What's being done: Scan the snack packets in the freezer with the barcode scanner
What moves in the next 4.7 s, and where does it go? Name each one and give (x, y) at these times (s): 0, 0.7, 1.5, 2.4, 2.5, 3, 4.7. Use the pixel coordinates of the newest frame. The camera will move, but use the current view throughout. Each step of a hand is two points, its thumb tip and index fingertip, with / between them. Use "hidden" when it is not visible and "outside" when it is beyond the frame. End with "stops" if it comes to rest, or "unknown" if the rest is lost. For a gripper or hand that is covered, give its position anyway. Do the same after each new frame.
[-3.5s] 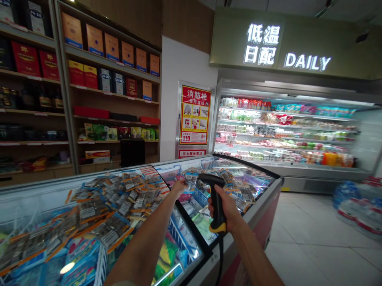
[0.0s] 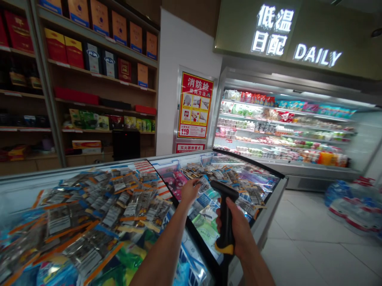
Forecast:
black and yellow barcode scanner: (226, 215) (240, 210) (285, 227) (246, 225) (244, 224) (236, 219) (235, 206)
small clear snack packet: (201, 184) (105, 183) hidden hidden hidden hidden hidden
small clear snack packet: hidden hidden hidden (211, 180) (209, 179) (194, 187) hidden
left hand: (199, 185)/(201, 182) (130, 175)/(129, 172) (246, 205)/(238, 195) (211, 188)/(205, 169) (208, 188)/(203, 169) (193, 182)/(189, 168) (213, 171)/(206, 169)
right hand: (227, 197)/(220, 201) (241, 194)/(236, 198) (285, 208)/(277, 211) (243, 203)/(234, 207) (242, 203)/(233, 208) (234, 200)/(226, 204) (238, 194)/(230, 196)

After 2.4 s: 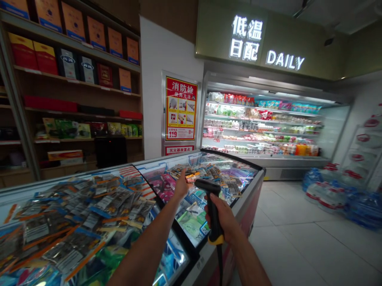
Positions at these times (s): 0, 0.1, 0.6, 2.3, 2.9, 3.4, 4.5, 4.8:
black and yellow barcode scanner: (213, 210) (211, 209) (206, 207) (212, 198) (221, 200) (210, 206) (205, 200) (212, 201)
small clear snack packet: (192, 178) (190, 177) (177, 186) hidden hidden hidden hidden hidden
small clear snack packet: hidden hidden hidden hidden (196, 185) (190, 184) (112, 186) hidden
left hand: (192, 184)/(186, 168) (189, 185)/(184, 168) (174, 181)/(171, 169) (196, 170)/(191, 168) (205, 194)/(199, 190) (191, 192)/(190, 188) (129, 183)/(126, 176) (146, 181)/(144, 174)
right hand: (210, 192)/(205, 197) (209, 192)/(205, 198) (203, 191)/(199, 196) (214, 187)/(209, 190) (226, 189)/(219, 194) (212, 189)/(207, 197) (206, 187)/(200, 191) (212, 188)/(208, 193)

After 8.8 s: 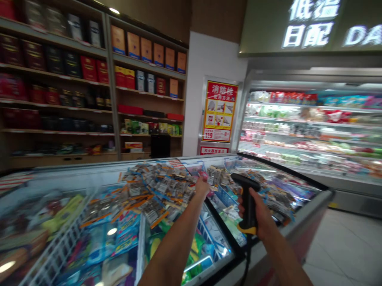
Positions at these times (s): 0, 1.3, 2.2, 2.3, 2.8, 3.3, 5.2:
black and yellow barcode scanner: (248, 203) hidden (246, 197) (243, 195) (251, 197) (263, 202) (255, 205)
small clear snack packet: hidden hidden (220, 178) (221, 178) (214, 177) (179, 176) hidden
left hand: (209, 183)/(209, 181) (216, 187)/(217, 184) (218, 181)/(219, 177) (218, 181)/(219, 177) (210, 178)/(211, 175) (192, 173)/(191, 170) unknown

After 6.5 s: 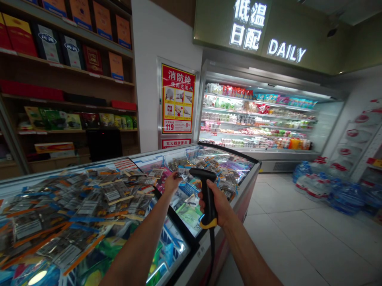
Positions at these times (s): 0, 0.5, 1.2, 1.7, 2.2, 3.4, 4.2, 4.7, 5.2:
black and yellow barcode scanner: (207, 197) (226, 195) (236, 200) (222, 197) (214, 197) (221, 195) (231, 197) (229, 199) (219, 200)
small clear snack packet: (182, 174) (134, 178) hidden hidden hidden hidden hidden hidden hidden
small clear snack packet: hidden hidden hidden (188, 186) (188, 176) (169, 171) hidden hidden hidden
small clear snack packet: hidden hidden hidden hidden hidden hidden hidden (203, 186) (189, 183)
left hand: (182, 179)/(182, 172) (154, 174)/(150, 169) (206, 186)/(203, 180) (188, 184)/(185, 178) (187, 185)/(185, 179) (166, 177)/(164, 173) (196, 184)/(188, 180) (199, 189)/(198, 185) (186, 183)/(186, 178)
right hand: (209, 180)/(201, 187) (227, 181)/(221, 186) (237, 185)/(229, 189) (225, 182)/(217, 186) (215, 181)/(208, 187) (223, 180)/(216, 185) (233, 183)/(227, 188) (231, 184)/(224, 189) (220, 183)/(212, 189)

